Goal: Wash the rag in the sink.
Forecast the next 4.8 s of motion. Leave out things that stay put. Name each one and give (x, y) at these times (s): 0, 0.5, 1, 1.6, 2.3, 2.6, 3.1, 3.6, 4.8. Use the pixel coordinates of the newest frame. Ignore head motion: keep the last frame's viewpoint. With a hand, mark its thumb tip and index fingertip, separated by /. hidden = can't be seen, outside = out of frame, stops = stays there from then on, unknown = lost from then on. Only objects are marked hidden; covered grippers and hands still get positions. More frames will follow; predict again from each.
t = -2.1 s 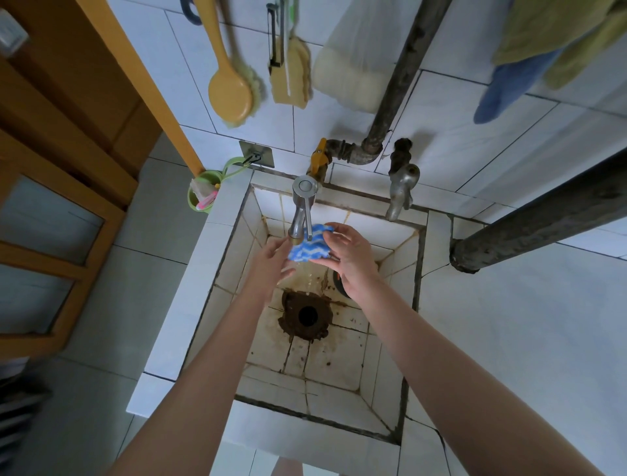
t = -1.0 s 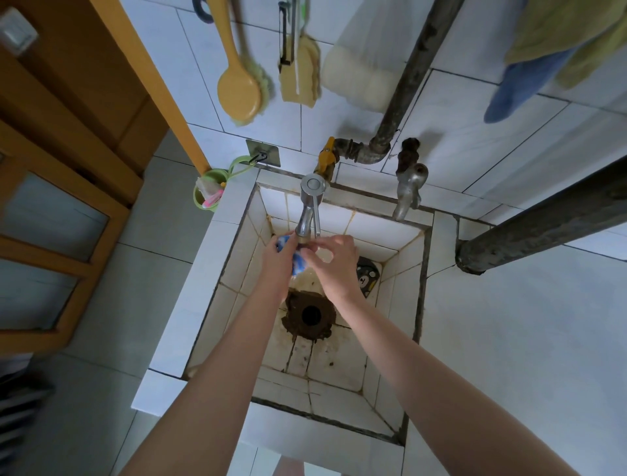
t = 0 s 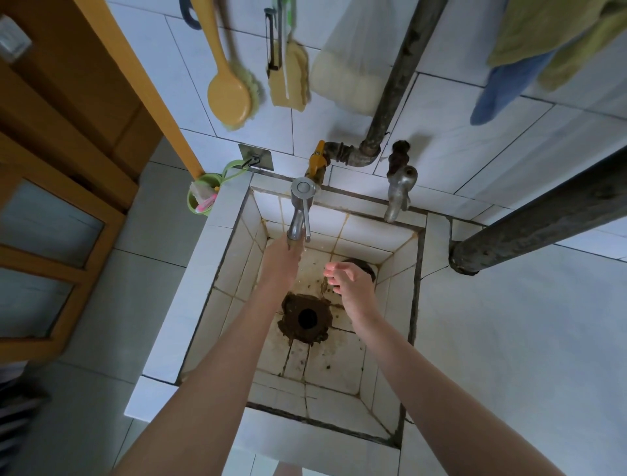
blue and white striped rag: (294, 265) (297, 267) (292, 259) (294, 246) (296, 250) (297, 255) (298, 264) (295, 255) (283, 268)
left hand: (302, 231)/(304, 253) (293, 241)/(303, 247) (264, 266)/(270, 253) (267, 295)/(277, 287) (269, 283)/(277, 273) (264, 256)/(274, 252) (293, 247)/(291, 247) (288, 248)/(277, 240) (271, 257)/(279, 246)
right hand: (329, 268)/(324, 267) (290, 255)/(289, 250) (287, 242)/(282, 247) (297, 233)/(285, 235) (298, 235)/(287, 240) (298, 220)/(288, 231) (288, 233)/(280, 230) (305, 241)/(309, 240) (294, 242)/(297, 244)

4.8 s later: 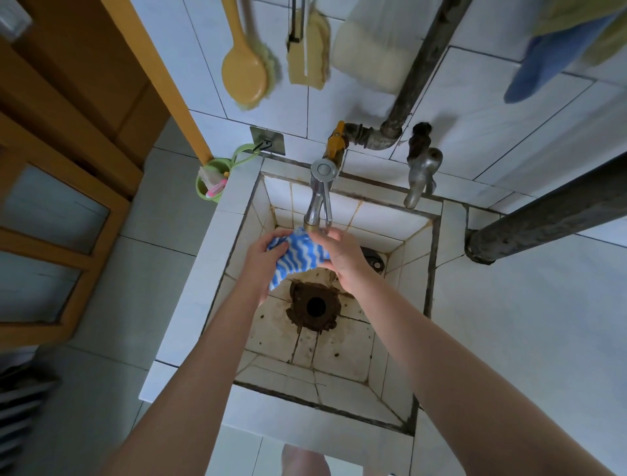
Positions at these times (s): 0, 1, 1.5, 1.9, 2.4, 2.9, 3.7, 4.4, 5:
blue and white striped rag: (297, 255) (300, 260) (296, 254) (295, 246) (296, 256) (309, 249) (298, 239) (304, 246) (308, 249)
left hand: (285, 244)/(293, 233) (300, 244)/(304, 234) (294, 233)/(303, 228) (281, 233)/(291, 229) (299, 241)/(307, 243) (306, 236)/(314, 238) (295, 224)/(307, 233) (308, 247)/(304, 232) (290, 230)/(298, 229)
right hand: (308, 229)/(310, 231) (308, 222)/(306, 238) (312, 228)/(308, 225) (308, 227)/(313, 224) (294, 227)/(294, 221) (323, 206)/(325, 206) (304, 232)/(294, 227) (316, 230)/(318, 222) (314, 234)/(304, 235)

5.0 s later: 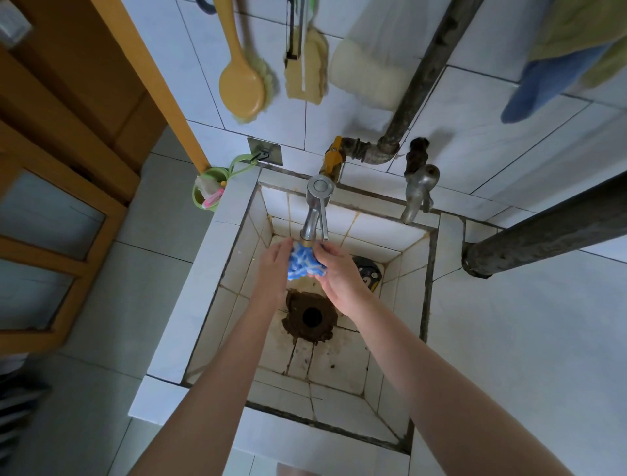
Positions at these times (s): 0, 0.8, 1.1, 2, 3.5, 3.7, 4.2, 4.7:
left hand: (286, 242)/(294, 240) (289, 242)/(299, 243) (294, 250)/(301, 247) (305, 259)/(306, 247) (303, 266)/(306, 249) (289, 248)/(296, 240) (297, 256)/(299, 244) (294, 245)/(305, 244)
right hand: (310, 246)/(300, 248) (302, 233)/(289, 231) (296, 243)/(291, 236) (322, 230)/(305, 235) (321, 233)/(309, 242) (313, 236)/(298, 237) (309, 242)/(298, 243) (296, 246)/(291, 253)

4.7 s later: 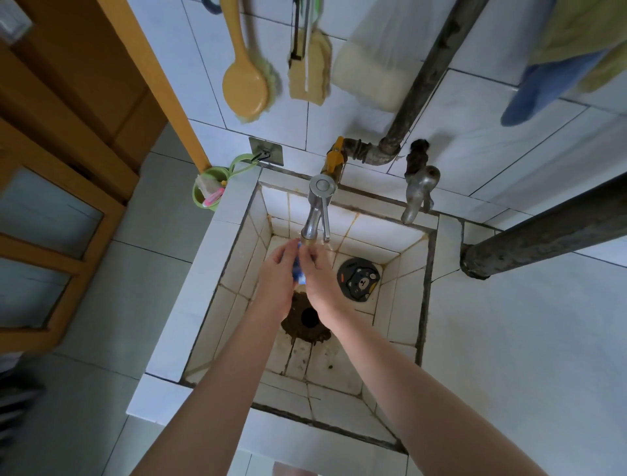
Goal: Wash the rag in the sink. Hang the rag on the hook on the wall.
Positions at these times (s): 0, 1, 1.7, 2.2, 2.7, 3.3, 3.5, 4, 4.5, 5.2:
blue and white striped rag: (298, 270) (286, 274) (304, 292) (305, 304) (311, 307) (341, 328) (352, 335) (378, 341) hidden hidden
chrome faucet lever handle: (324, 204) (316, 201) (311, 203) stops
left hand: (294, 245)/(306, 243) (303, 269)/(294, 251) (331, 278)/(316, 303) (313, 284)/(310, 320) (330, 294)/(326, 324) (324, 287)/(325, 328) (350, 285)/(365, 328) (313, 317)/(317, 321) (308, 331)/(307, 321) (316, 330)/(313, 317)
right hand: (297, 245)/(291, 252) (341, 245)/(305, 219) (361, 342)/(349, 340) (350, 341)/(341, 336) (357, 343)/(346, 340) (355, 341)/(345, 338) (379, 297)/(357, 295) (366, 310)/(368, 329) (371, 305)/(374, 334) (368, 314)/(365, 337)

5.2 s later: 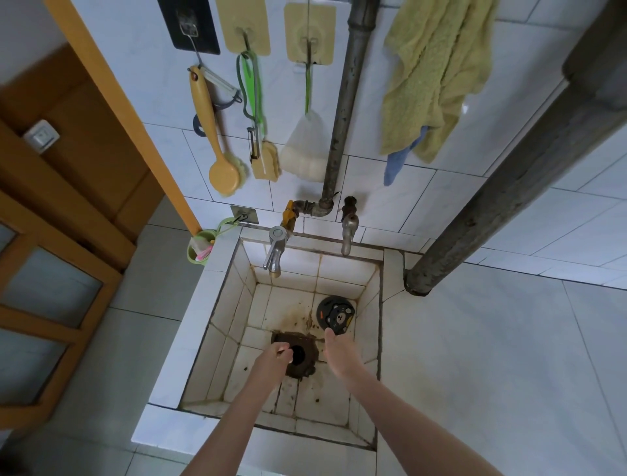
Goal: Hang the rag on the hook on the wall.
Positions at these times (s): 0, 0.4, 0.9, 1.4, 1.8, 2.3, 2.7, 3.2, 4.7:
blue and white striped rag: hidden (333, 364) (314, 346) (318, 339) (312, 346) (306, 347) (347, 314) (546, 282) hidden
left hand: (289, 347)/(288, 339) (296, 339)/(298, 337) (314, 335)/(308, 333) (317, 310)/(313, 337) (303, 316)/(308, 332) (309, 331)/(315, 329) (347, 313)/(340, 305) (549, 272)/(527, 269) unknown
right hand: (327, 328)/(326, 346) (318, 323)/(322, 350) (321, 345)/(322, 333) (316, 322)/(319, 331) (322, 340)/(323, 336) (320, 340)/(317, 335) (349, 317)/(352, 311) (559, 280)/(563, 266) unknown

